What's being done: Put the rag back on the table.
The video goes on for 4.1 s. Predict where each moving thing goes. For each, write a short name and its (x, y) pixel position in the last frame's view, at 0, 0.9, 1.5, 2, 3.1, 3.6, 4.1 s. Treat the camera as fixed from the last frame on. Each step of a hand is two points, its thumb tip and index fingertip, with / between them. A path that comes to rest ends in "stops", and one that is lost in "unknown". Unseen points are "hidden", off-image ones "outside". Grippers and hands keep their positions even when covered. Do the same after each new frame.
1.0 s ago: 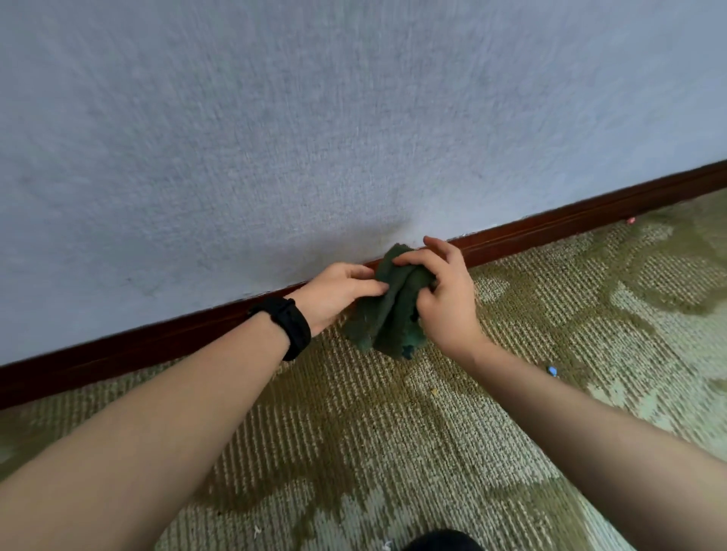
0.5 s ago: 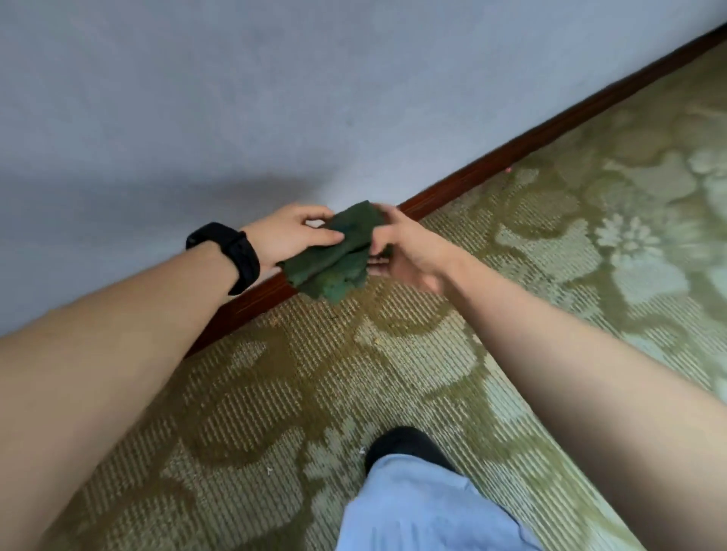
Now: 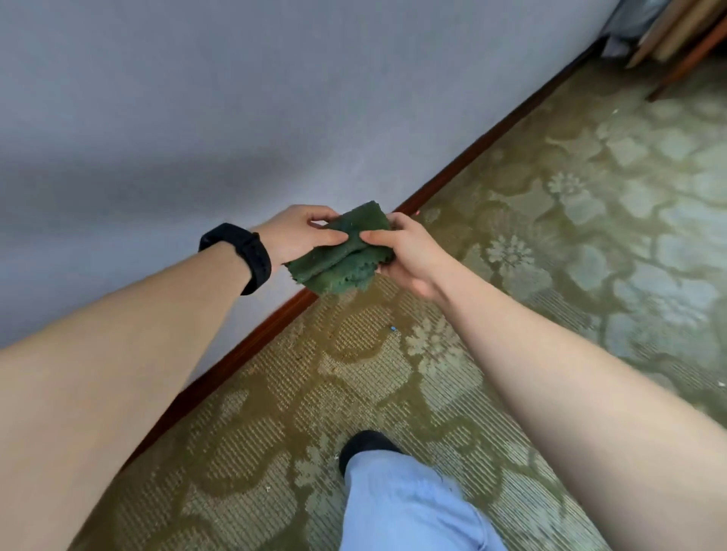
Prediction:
green rag: (344, 251) outside hidden hidden outside outside outside
left hand: (349, 234)/(353, 229) outside unknown
right hand: (358, 235)/(367, 223) outside unknown

